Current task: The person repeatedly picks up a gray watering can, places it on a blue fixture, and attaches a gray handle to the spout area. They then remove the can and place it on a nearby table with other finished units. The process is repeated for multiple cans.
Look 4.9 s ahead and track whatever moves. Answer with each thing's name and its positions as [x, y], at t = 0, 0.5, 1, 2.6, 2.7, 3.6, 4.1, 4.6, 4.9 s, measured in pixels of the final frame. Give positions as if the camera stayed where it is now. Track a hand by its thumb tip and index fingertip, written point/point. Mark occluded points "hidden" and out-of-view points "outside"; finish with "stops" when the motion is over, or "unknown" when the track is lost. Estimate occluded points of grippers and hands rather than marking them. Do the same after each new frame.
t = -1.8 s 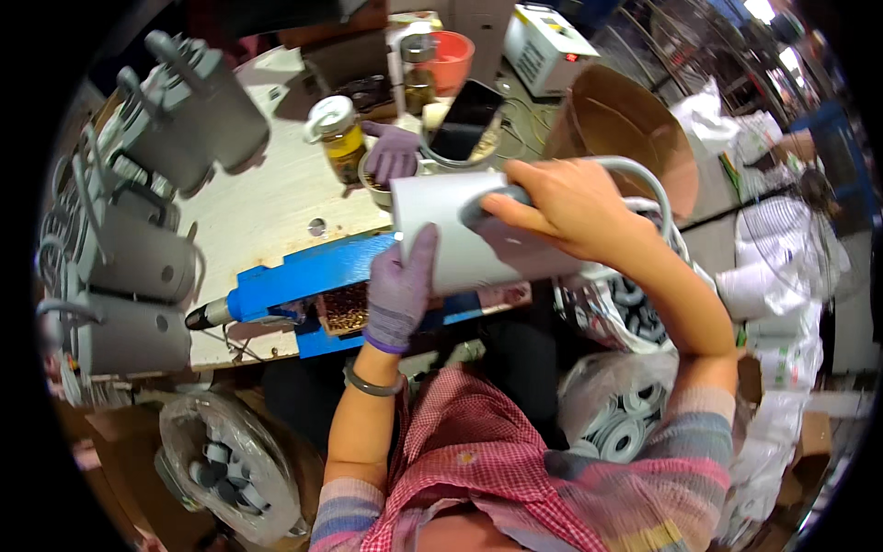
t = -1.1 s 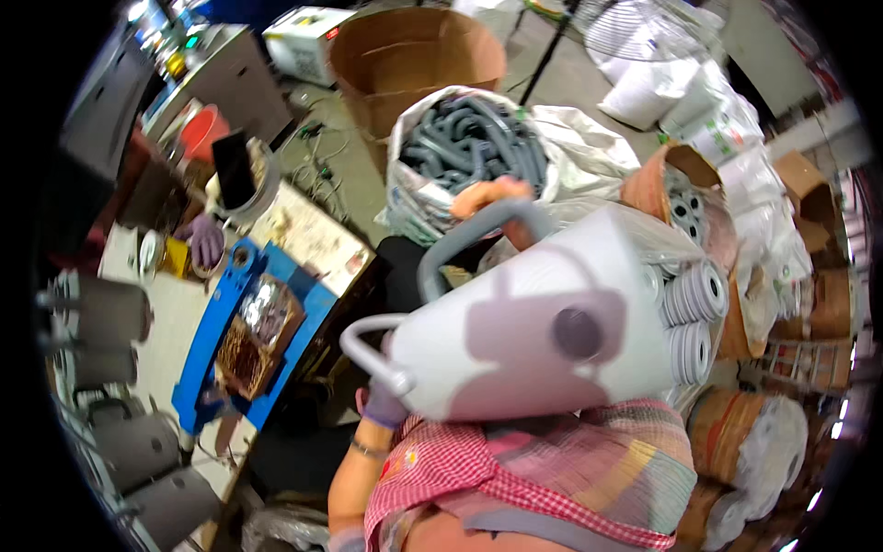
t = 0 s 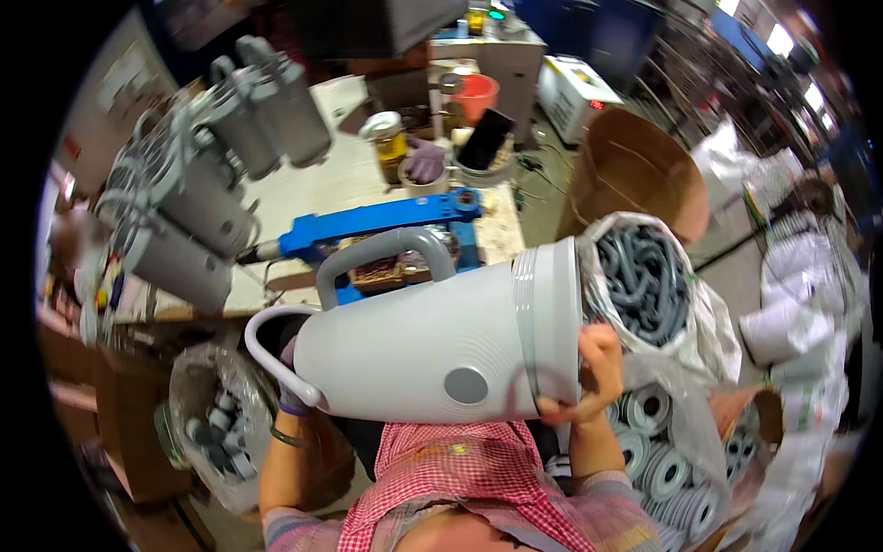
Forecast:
gray plastic can body: [421, 348] [352, 338] [309, 365] [163, 331] [164, 318] [194, 264] [200, 269] [207, 245] [192, 249]
round gray base cap: [555, 328] [485, 283] [420, 304] [194, 358] [195, 348] [233, 305] [239, 304] [243, 285] [238, 282]
left hand: [313, 343]/[321, 327] [228, 378]/[228, 359] [207, 417]/[204, 399] [126, 289]/[118, 278] [133, 277]/[125, 268] [232, 297]/[181, 304] [233, 312]/[192, 310] [234, 284]/[201, 301] [212, 298]/[191, 307]
right hand: [530, 389]/[571, 331] [472, 350]/[478, 301] [504, 203]/[443, 190] [240, 298]/[236, 268] [238, 301]/[233, 266] [220, 274]/[215, 229] [208, 173]/[216, 180] [265, 55]/[279, 46] outside/[326, 7]

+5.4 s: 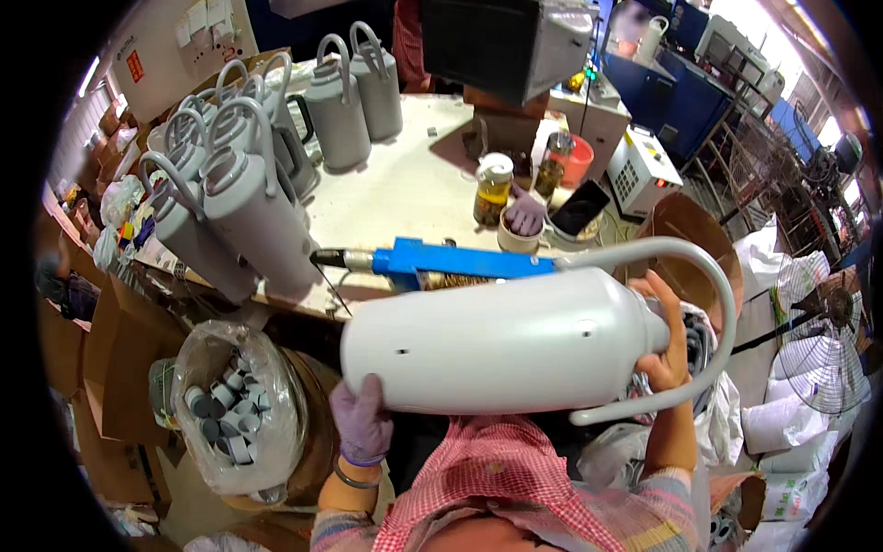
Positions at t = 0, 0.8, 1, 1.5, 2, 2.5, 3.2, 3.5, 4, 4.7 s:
gray plastic can body: [497, 342] [662, 368] [655, 365] [640, 374] [649, 367] [648, 375] [635, 374] [635, 328] [515, 286] [503, 291]
left hand: [372, 376]/[384, 356] [460, 293]/[453, 286] [476, 299]/[470, 294] [578, 262]/[576, 259] [576, 269]/[571, 246] [532, 285]/[534, 269] [581, 267]/[580, 253] [563, 276]/[558, 248] [448, 275]/[443, 281] [424, 280]/[429, 292]
right hand: [666, 344]/[650, 281] [713, 408]/[711, 396] [714, 401]/[711, 390] [710, 405]/[708, 393] [712, 400]/[710, 389] [714, 403]/[713, 391] [721, 398]/[721, 386] [737, 325]/[725, 315] [635, 273]/[629, 267] [623, 280]/[619, 271]

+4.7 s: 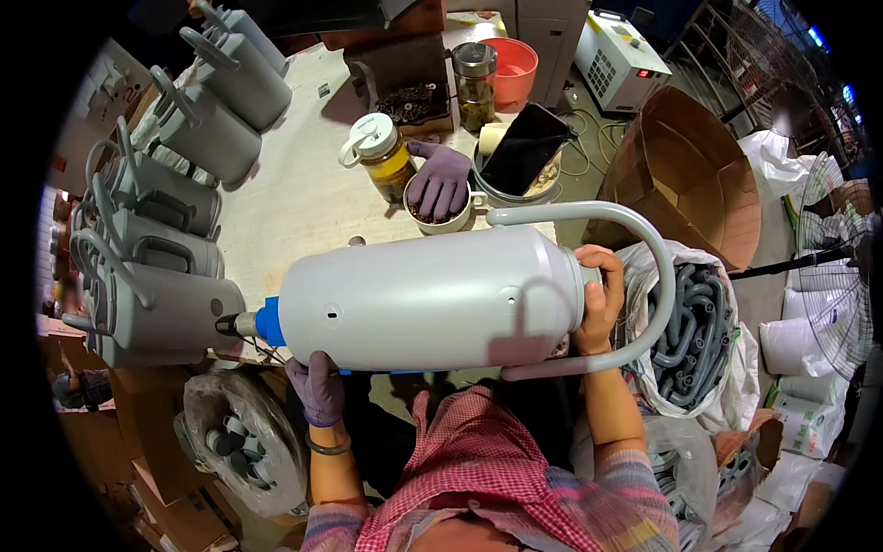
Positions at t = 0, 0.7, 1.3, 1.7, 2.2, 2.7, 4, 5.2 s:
gray plastic can body: [428, 301] [416, 297] [408, 284] [408, 277] [422, 293] [414, 305] [383, 316] [580, 342]
dark gray side handle: hidden hidden [728, 327] [690, 366] [765, 287] [594, 204] [401, 233] [659, 275]
left hand: [308, 348]/[327, 346] [302, 352]/[302, 330] [295, 339]/[302, 321] [299, 331]/[302, 315] [327, 332]/[329, 323] [342, 342]/[344, 327] [346, 349]/[346, 339] [400, 312]/[394, 302]
right hand: [590, 283]/[585, 261] [678, 293]/[682, 286] [712, 347]/[720, 340] [709, 367]/[712, 358] [762, 308]/[774, 263] [564, 288]/[596, 253] [433, 272]/[457, 241] [658, 297]/[668, 269]

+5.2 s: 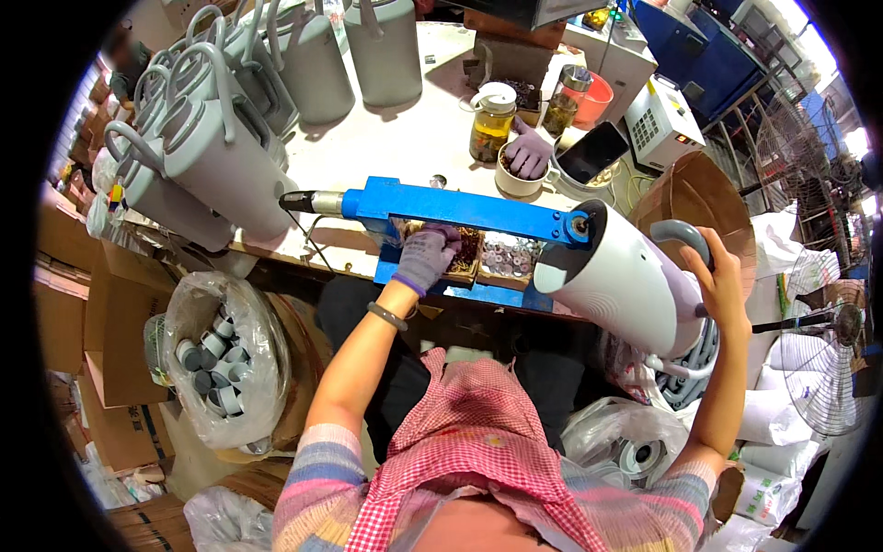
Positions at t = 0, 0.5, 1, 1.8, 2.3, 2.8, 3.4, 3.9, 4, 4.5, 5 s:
gray plastic can body: [624, 283] [637, 283] [630, 296] [633, 295] [634, 294] [633, 272] [626, 285] [627, 301] [629, 300] [636, 292] [619, 229]
dark gray side handle: [686, 237] [696, 261] [687, 275] [691, 282] [683, 285] [684, 263] [694, 281] [689, 293] [690, 292] [687, 280] [636, 186]
left hand: [461, 247]/[455, 240] [468, 240]/[469, 228] [454, 266]/[454, 235] [496, 247]/[498, 234] [585, 223]/[582, 212] [587, 226]/[585, 218] [500, 273]/[504, 258] [509, 260]/[502, 254] [526, 263]/[527, 250] [575, 221]/[592, 206] [547, 216]/[537, 214]
right hand: [685, 250]/[691, 236] [693, 274]/[700, 259] [686, 289]/[694, 273] [687, 298]/[696, 284] [679, 298]/[688, 289] [682, 275]/[689, 271] [689, 291]/[694, 289] [685, 302]/[691, 301] [685, 301]/[690, 301] [683, 287]/[691, 289] [635, 195]/[660, 200]

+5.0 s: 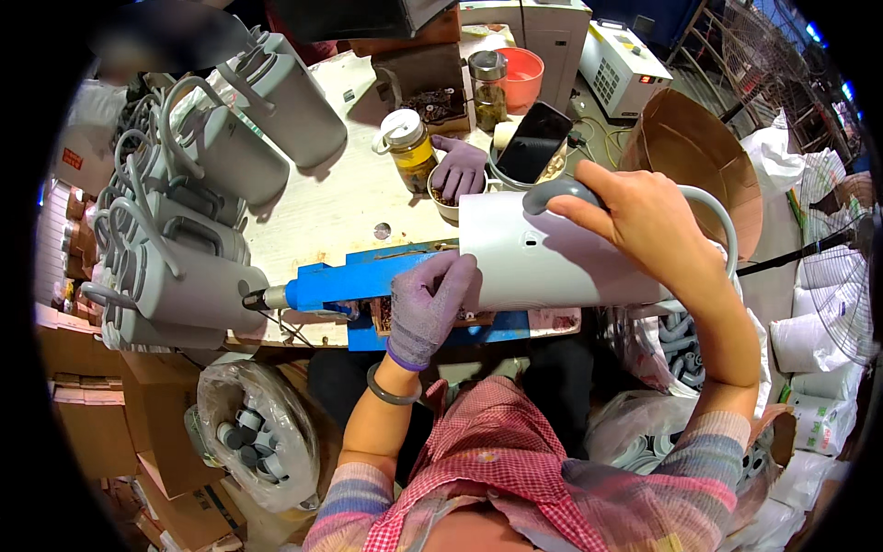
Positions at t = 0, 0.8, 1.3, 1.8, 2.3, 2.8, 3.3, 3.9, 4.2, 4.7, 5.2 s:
gray plastic can body: [559, 253] [548, 267] [535, 262] [542, 259] [733, 403] [556, 431] [493, 361] [426, 434] [386, 408] [336, 404] [291, 506]
dark gray side handle: [566, 193] [549, 227] [554, 237] [549, 230] [557, 286] [560, 316] [434, 239] [377, 329] [294, 289] [240, 336] [366, 504]
round gray base cap: hidden hidden hidden hidden hidden [673, 445] [683, 470] [530, 495] [515, 454] [452, 339] [325, 458]
left hand: [470, 263]/[467, 256] [492, 253]/[489, 257] [499, 262]/[497, 258] [497, 259]/[496, 260] [522, 404]/[538, 400] [482, 401]/[488, 374] [389, 373]/[390, 348] [315, 427]/[320, 405] [259, 429]/[258, 410] [245, 457]/[237, 439] outside
right hand: [565, 209]/[604, 199] [539, 235]/[584, 229] [543, 251]/[585, 230] [535, 240]/[579, 222] [804, 325]/[781, 306] [676, 435]/[683, 432] [686, 480]/[687, 470] [530, 538]/[532, 515] [496, 520]/[498, 482] [539, 454]/[440, 362] [333, 393]/[348, 404]

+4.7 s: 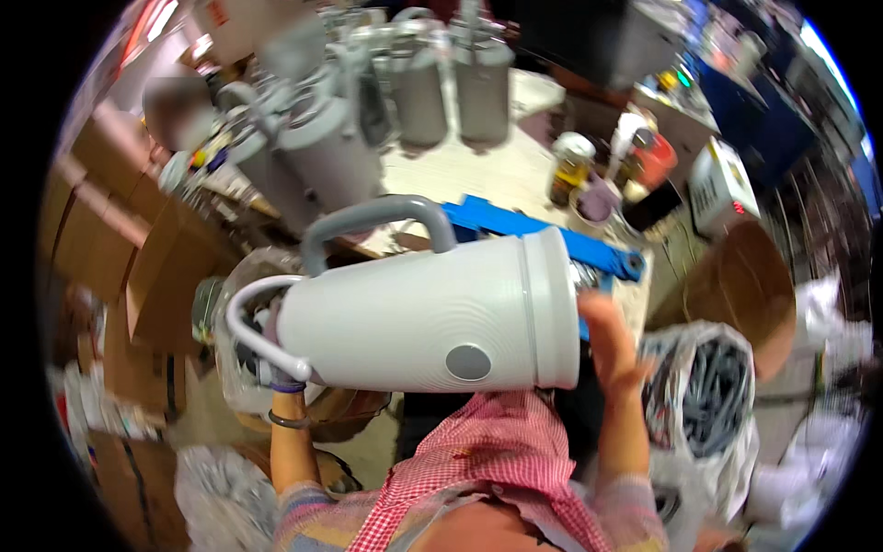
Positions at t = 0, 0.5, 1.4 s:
gray plastic can body: [421, 317] [326, 379] [302, 322]
dark gray side handle: [375, 213] [420, 406] hidden
round gray base cap: [555, 309] [411, 343] hidden
left hand: [294, 316]/[296, 297] [220, 391]/[211, 350] [335, 337]/[321, 321]
right hand: [641, 371]/[584, 291] [416, 311]/[414, 333] [482, 27]/[497, 28]

